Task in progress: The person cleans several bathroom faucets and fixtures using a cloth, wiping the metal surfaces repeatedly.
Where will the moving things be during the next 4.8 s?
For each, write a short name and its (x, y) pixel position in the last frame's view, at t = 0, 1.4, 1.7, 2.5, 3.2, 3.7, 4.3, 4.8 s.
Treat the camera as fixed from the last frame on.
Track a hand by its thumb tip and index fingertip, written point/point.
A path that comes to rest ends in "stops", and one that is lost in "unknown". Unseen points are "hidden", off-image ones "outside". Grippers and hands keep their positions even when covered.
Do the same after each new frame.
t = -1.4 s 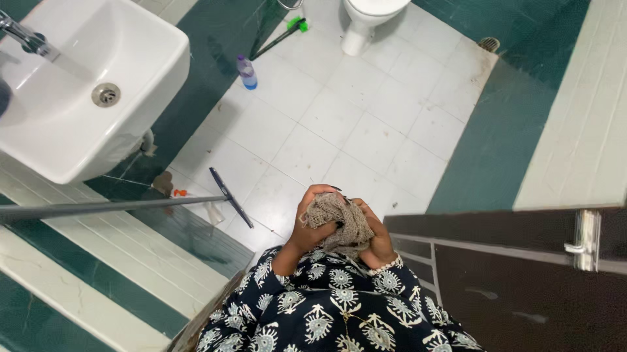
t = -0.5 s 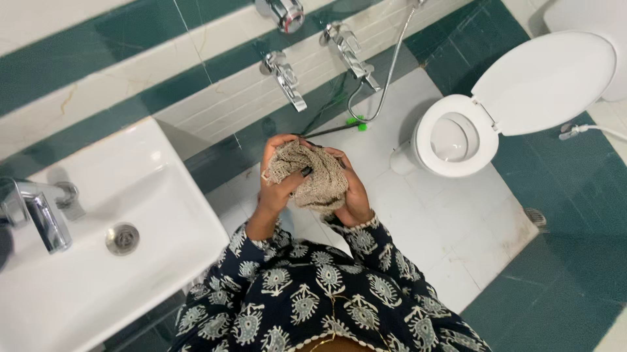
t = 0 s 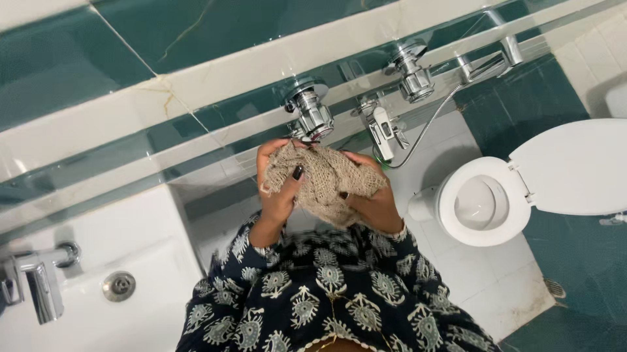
beige mesh cloth: (326, 181) (346, 77) (338, 81) (336, 95) (331, 88) (338, 77) (343, 75) (336, 83)
left hand: (304, 170)/(287, 141) (343, 101)/(330, 78) (345, 116)/(317, 84) (347, 108)/(318, 96) (339, 101)/(314, 85) (338, 87)/(325, 64) (325, 100)/(321, 75) (324, 100)/(301, 75)
right hand: (343, 198)/(347, 154) (366, 92)/(363, 62) (345, 108)/(362, 64) (349, 99)/(353, 82) (337, 91)/(352, 79) (344, 82)/(357, 60) (351, 95)/(359, 68) (347, 85)/(365, 66)

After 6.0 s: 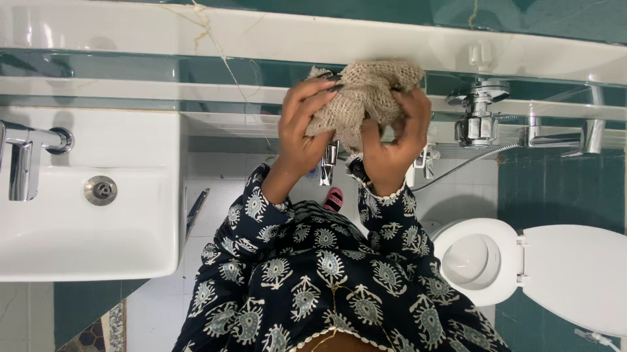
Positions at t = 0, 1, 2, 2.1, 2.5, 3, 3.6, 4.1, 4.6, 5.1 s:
beige mesh cloth: (362, 98) (339, 99) (339, 121) (345, 129) (393, 158) (425, 114) (426, 134) (418, 132) (422, 142) (428, 146)
left hand: (331, 122)/(331, 96) (311, 122)/(314, 101) (319, 149)/(310, 126) (323, 156)/(311, 135) (343, 168)/(345, 133) (422, 142)/(374, 89) (432, 169)/(420, 114) (421, 148)/(407, 129) (414, 172)/(425, 152) (400, 157)/(390, 127)
right hand: (372, 116)/(396, 91) (339, 127)/(378, 94) (344, 137)/(367, 127) (357, 147)/(382, 130) (409, 162)/(445, 165) (429, 141)/(495, 91) (419, 150)/(441, 114) (413, 146)/(431, 126) (423, 139)/(436, 134) (429, 133)/(472, 129)

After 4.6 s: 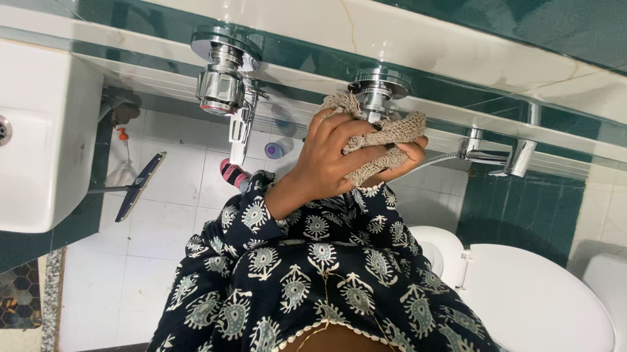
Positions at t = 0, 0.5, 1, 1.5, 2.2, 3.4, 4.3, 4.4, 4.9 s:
beige mesh cloth: (383, 139) (388, 144) (370, 115) (370, 118) (367, 123) (383, 118) (389, 124) (392, 122) (368, 119)
left hand: (370, 167)/(382, 148) (359, 150)/(353, 117) (343, 132)/(353, 107) (359, 136)/(362, 95) (344, 137)/(346, 99) (369, 140)/(370, 96) (376, 131)/(380, 92) (378, 124)/(383, 90) (361, 126)/(356, 83)
right hand: (386, 137)/(399, 135) (392, 132)/(432, 136) (371, 134)/(409, 101) (372, 136)/(403, 103) (366, 140)/(404, 107) (390, 124)/(413, 97) (385, 123)/(399, 100) (387, 120)/(398, 101) (381, 117)/(397, 100)

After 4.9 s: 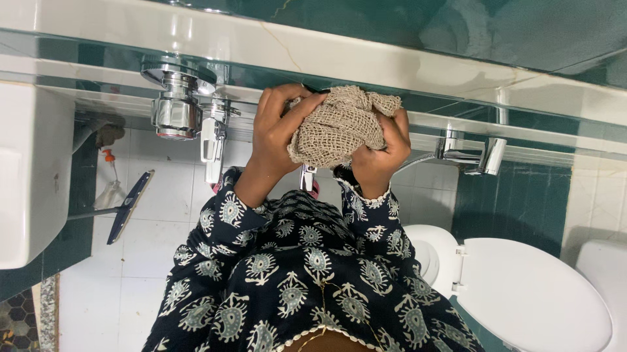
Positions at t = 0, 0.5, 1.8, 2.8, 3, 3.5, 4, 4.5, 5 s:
beige mesh cloth: (340, 125) (342, 124) (350, 129) (355, 127) (354, 134) (350, 134) (355, 130) (338, 144) (341, 133)
left hand: (334, 133)/(322, 91) (332, 127)/(324, 95) (337, 145)/(330, 111) (353, 141)/(348, 109) (350, 145)/(345, 113) (346, 168)/(339, 110) (338, 144)/(336, 113) (329, 161)/(320, 141) (332, 152)/(320, 118)
right hand: (354, 121)/(368, 103) (361, 123)/(373, 114) (337, 143)/(377, 116) (346, 140)/(369, 104) (358, 146)/(385, 111) (359, 134)/(387, 120) (357, 126)/(383, 114) (334, 152)/(358, 141) (327, 141)/(373, 113)

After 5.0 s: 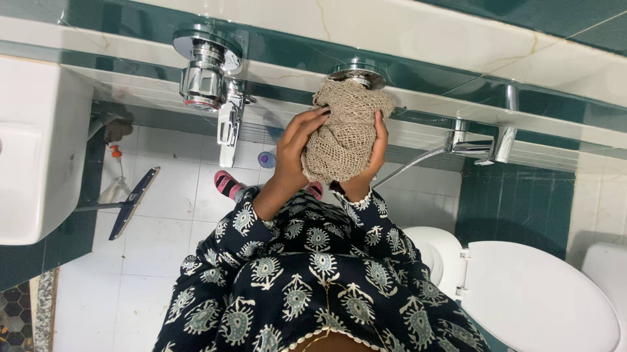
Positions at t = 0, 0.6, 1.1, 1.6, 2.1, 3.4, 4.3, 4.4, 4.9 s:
beige mesh cloth: (346, 130) (341, 144) (322, 130) (334, 128) (333, 130) (318, 131) (307, 133) (304, 133) (295, 134)
left hand: (337, 149)/(327, 115) (328, 159)/(319, 144) (314, 142)/(311, 116) (321, 147)/(322, 109) (318, 146)/(317, 119) (328, 149)/(312, 119) (309, 157)/(298, 128) (304, 158)/(296, 130) (291, 171)/(288, 136)
right hand: (332, 138)/(378, 111) (339, 151)/(360, 129) (310, 140)/(332, 109) (320, 130)/(358, 107) (318, 137)/(339, 124) (320, 145)/(318, 133) (310, 151)/(319, 134) (306, 151)/(315, 134) (293, 165)/(307, 144)

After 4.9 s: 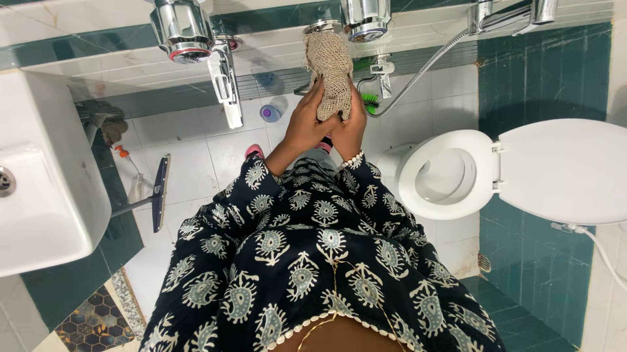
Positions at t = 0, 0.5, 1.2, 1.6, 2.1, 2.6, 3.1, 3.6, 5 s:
beige mesh cloth: (330, 72) (328, 70) (326, 75) (325, 76) (323, 85) (322, 78) (328, 72) (329, 70) (317, 78)
left hand: (335, 116)/(322, 78) (337, 109)/(317, 64) (335, 113)/(318, 73) (337, 112)/(313, 73) (340, 117)/(300, 60) (335, 108)/(306, 62) (343, 108)/(308, 53) (336, 106)/(318, 66) (326, 98)/(317, 57)
right hand: (336, 109)/(347, 80) (327, 97)/(342, 69) (320, 104)/(335, 74) (320, 104)/(338, 73) (318, 112)/(332, 78) (319, 108)/(334, 81) (327, 100)/(345, 69) (328, 95)/(333, 81) (338, 92)/(330, 83)

